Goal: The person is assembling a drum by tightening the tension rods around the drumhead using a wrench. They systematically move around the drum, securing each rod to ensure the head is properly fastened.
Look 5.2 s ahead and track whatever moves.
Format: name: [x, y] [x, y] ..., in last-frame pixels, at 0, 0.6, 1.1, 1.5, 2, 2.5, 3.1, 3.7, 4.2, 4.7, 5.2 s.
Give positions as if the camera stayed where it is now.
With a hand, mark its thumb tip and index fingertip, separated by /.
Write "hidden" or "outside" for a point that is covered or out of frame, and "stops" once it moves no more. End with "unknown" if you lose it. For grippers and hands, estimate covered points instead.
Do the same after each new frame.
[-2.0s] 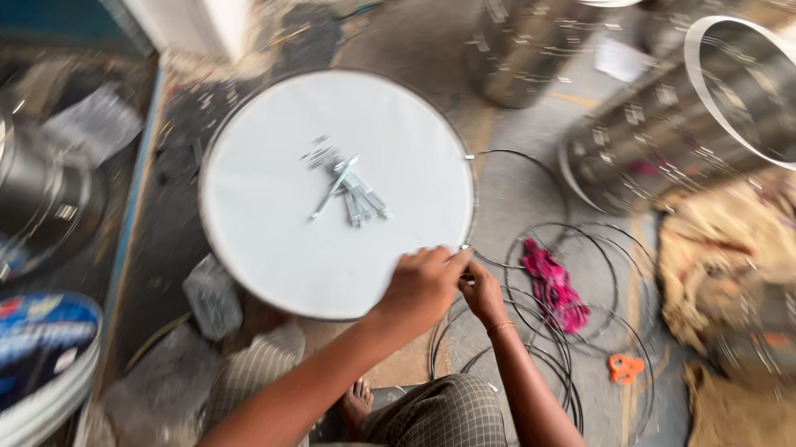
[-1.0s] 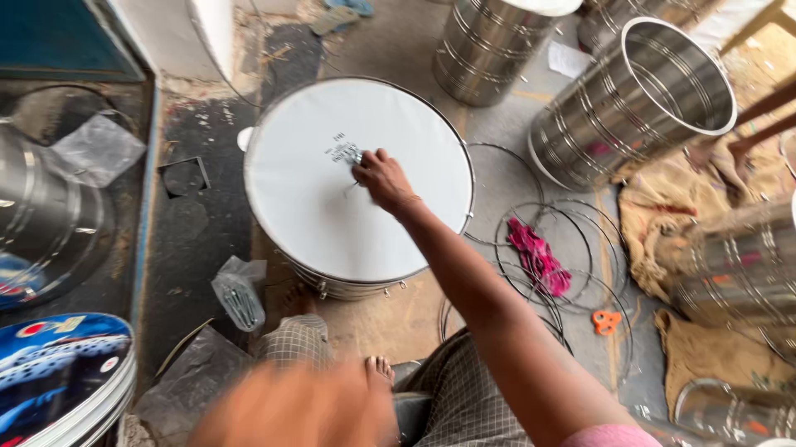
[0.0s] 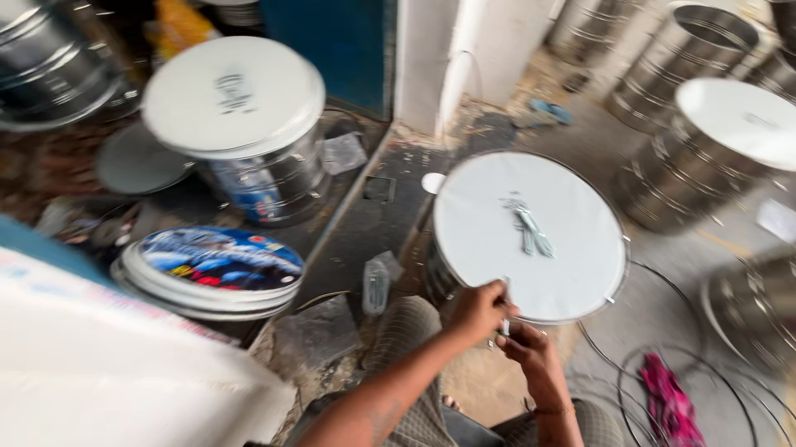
hooked metal tension rod: [506, 310] [499, 315] [494, 306] [502, 314] [515, 330] [715, 314] [775, 340] [543, 338] [545, 342] [536, 353] [544, 344]
left hand: [514, 308]/[502, 304] [495, 289]/[484, 292] [489, 293]/[484, 292] [498, 313]/[491, 312] [525, 331]/[515, 330] [501, 279]/[493, 268] [532, 316]/[530, 305] [550, 348]/[537, 346] [549, 358]/[537, 353] [540, 363]/[528, 356] [542, 368]/[524, 364]
right hand: [499, 335]/[500, 326] [509, 340]/[521, 320] [529, 362]/[531, 348] [521, 368]/[530, 356] [513, 372]/[526, 363] [741, 360]/[736, 352] [784, 410]/[780, 407] [536, 378]/[540, 367] [539, 380]/[535, 367] [536, 375]/[531, 368] [523, 353]/[521, 343]

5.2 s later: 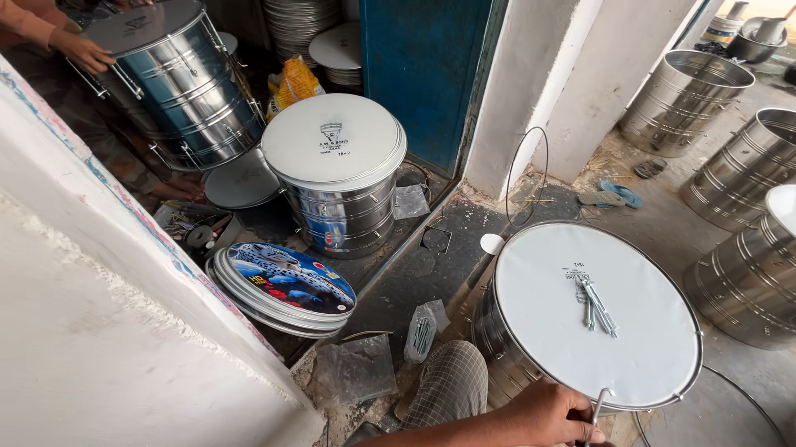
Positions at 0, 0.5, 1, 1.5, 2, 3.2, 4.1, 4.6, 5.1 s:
steel drum with white head: [591, 318] [591, 318] [591, 318] [591, 318] [591, 318] [591, 318] [573, 295] [553, 288] [553, 288]
hooked metal tension rod: [596, 417] [579, 421] [661, 428] [667, 299] [652, 242] [646, 413] [636, 410] [618, 425] [611, 422]
left hand: [597, 439]/[577, 431] [584, 436]/[568, 425] [503, 286]/[491, 269] [489, 286]/[469, 271] [488, 283]/[471, 272] [476, 254]/[467, 262] [469, 294]/[466, 296] [442, 280]/[434, 278] [483, 291]/[479, 281]
right hand: [569, 425]/[566, 414] [577, 439]/[577, 425] [644, 437]/[639, 439] [661, 306]/[657, 311] [650, 242]/[651, 248] [626, 408]/[629, 415] [615, 409]/[621, 408] [613, 437]/[613, 433] [609, 426]/[605, 427]

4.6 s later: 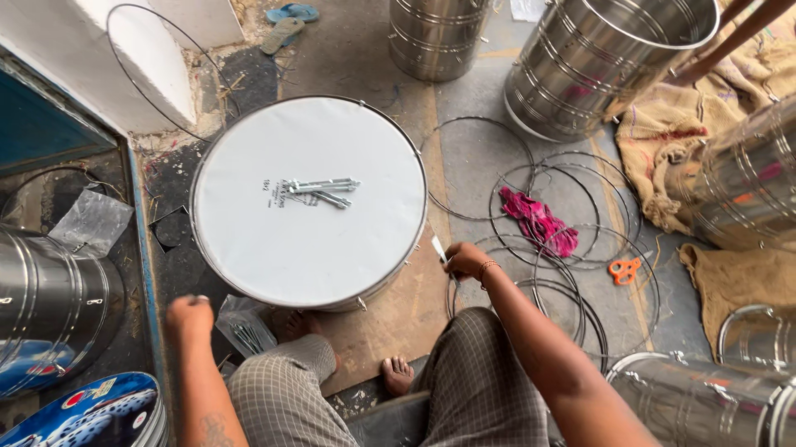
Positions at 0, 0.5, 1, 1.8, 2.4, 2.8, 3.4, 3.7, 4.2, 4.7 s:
hooked metal tension rod: [442, 255] [432, 265] [428, 277] [424, 258] [424, 240] [420, 240] [413, 242] [427, 236] [428, 225] [425, 215]
left hand: [206, 296]/[198, 299] [231, 294]/[219, 286] [246, 273]/[240, 262] [260, 263]/[261, 255] [270, 258]/[271, 250] [293, 255]/[295, 247] [341, 250]/[343, 238] [431, 230]/[421, 223] stops
right hand: [444, 267]/[443, 262] [433, 271]/[432, 272] [428, 282]/[433, 276] [426, 268]/[431, 261] [417, 244]/[419, 233] [416, 247]/[423, 238] [429, 260]/[431, 245] [421, 251]/[424, 244] [441, 237]/[440, 228] [442, 231]/[447, 221]

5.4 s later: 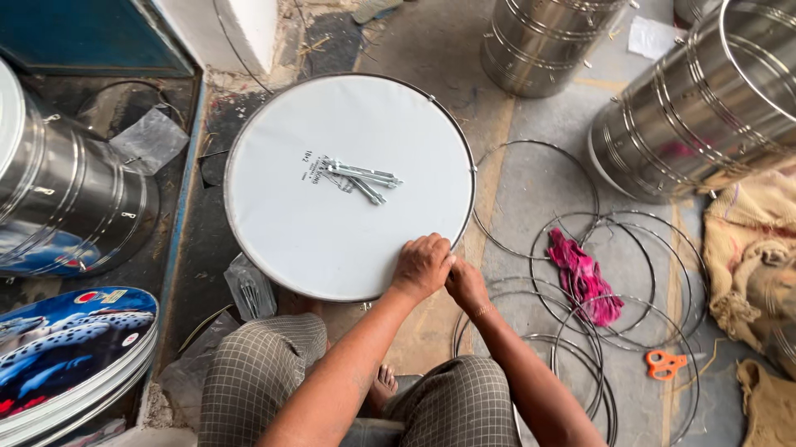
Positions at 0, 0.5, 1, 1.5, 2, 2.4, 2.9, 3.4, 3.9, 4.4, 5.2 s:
steel drum with white head: [350, 187] [350, 187] [350, 187] [350, 187] [350, 187] [350, 187] [355, 194] [347, 196] [362, 188] [340, 203] [340, 203]
hooked metal tension rod: [450, 257] [453, 256] [453, 256] [463, 223] [475, 183] stops
hooked metal tension rod: hidden hidden hidden [367, 179] [357, 194] [481, 260] [462, 273] [455, 273] [501, 201] [401, 270] [334, 345]
left hand: [452, 258]/[443, 252] [450, 260]/[443, 253] [448, 258]/[442, 245] [252, 239]/[234, 232] [254, 237]/[224, 226] [251, 225]/[243, 229] [254, 232]/[256, 221] [250, 219]/[257, 214] [254, 238]/[256, 240] [323, 286]/[327, 270] [344, 324]/[343, 325]
right hand: [443, 269]/[447, 266] [446, 269]/[446, 265] [456, 278]/[461, 273] [392, 192]/[388, 186] [376, 194]/[375, 190] [480, 249]/[484, 260] [453, 269]/[447, 278] [440, 276]/[442, 284] [482, 207]/[484, 215] [412, 285]/[398, 279] [359, 425]/[378, 377]

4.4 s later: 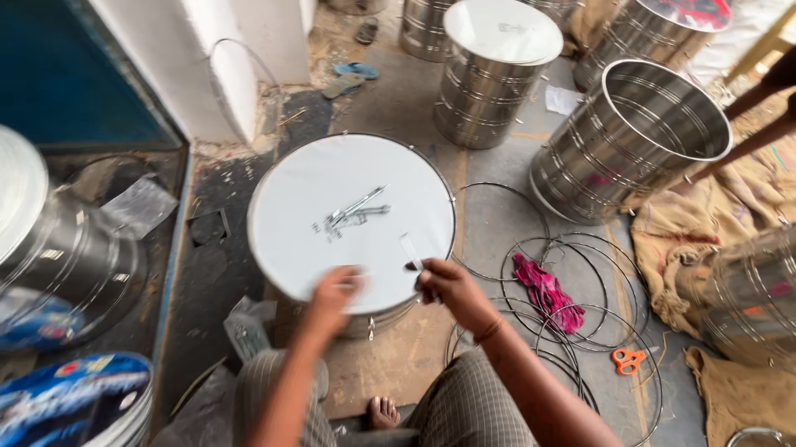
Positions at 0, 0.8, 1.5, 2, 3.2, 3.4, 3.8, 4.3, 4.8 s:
hooked metal tension rod: [415, 261] [375, 310] [390, 317] [459, 289] [446, 308] [447, 309] [447, 299] [441, 290] [439, 283]
left hand: [349, 282]/[351, 270] [378, 299]/[377, 300] [390, 303]/[392, 306] [399, 299]/[394, 283] [385, 260]/[380, 257] [385, 259]/[380, 256] [385, 258]/[381, 256] [392, 263]/[389, 259] [396, 264]/[393, 261]
right hand: [424, 272]/[412, 270] [401, 368]/[410, 333] [419, 358]/[418, 337] [454, 319]/[454, 303] [447, 314]/[439, 309] [449, 313]/[440, 308] [446, 311]/[447, 305] [442, 291]/[443, 288] [433, 289]/[434, 279]

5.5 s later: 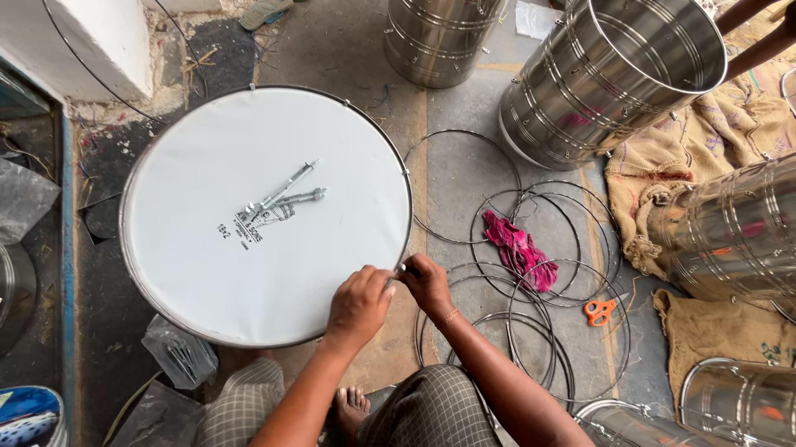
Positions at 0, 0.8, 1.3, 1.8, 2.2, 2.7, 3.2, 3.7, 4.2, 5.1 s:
steel drum with white head: [266, 217] [266, 217] [266, 217] [266, 217] [266, 217] [266, 217] [266, 217] [266, 217] [266, 217] [295, 214]
hooked metal tension rod: [399, 271] [400, 261] [403, 260] [403, 264] [403, 262] [404, 261] [408, 260] [415, 263] [411, 262] [403, 262]
hooked metal tension rod: hidden hidden hidden hidden hidden hidden hidden hidden [290, 185] [423, 193]
left hand: [393, 289]/[388, 276] [390, 281]/[396, 258] [393, 278]/[398, 259] [392, 276]/[398, 257] [393, 279]/[398, 261] [398, 278]/[399, 268] [400, 275]/[400, 266] [391, 267]/[395, 256] [187, 249]/[150, 236] [160, 228]/[125, 224]
right hand: [395, 275]/[407, 270] [410, 265]/[412, 253] [426, 264]/[429, 251] [396, 280]/[406, 270] [400, 272]/[405, 267] [405, 266]/[404, 267] [401, 271]/[408, 270] [420, 257]/[426, 248] [348, 223]/[341, 215] [399, 210]/[400, 204]

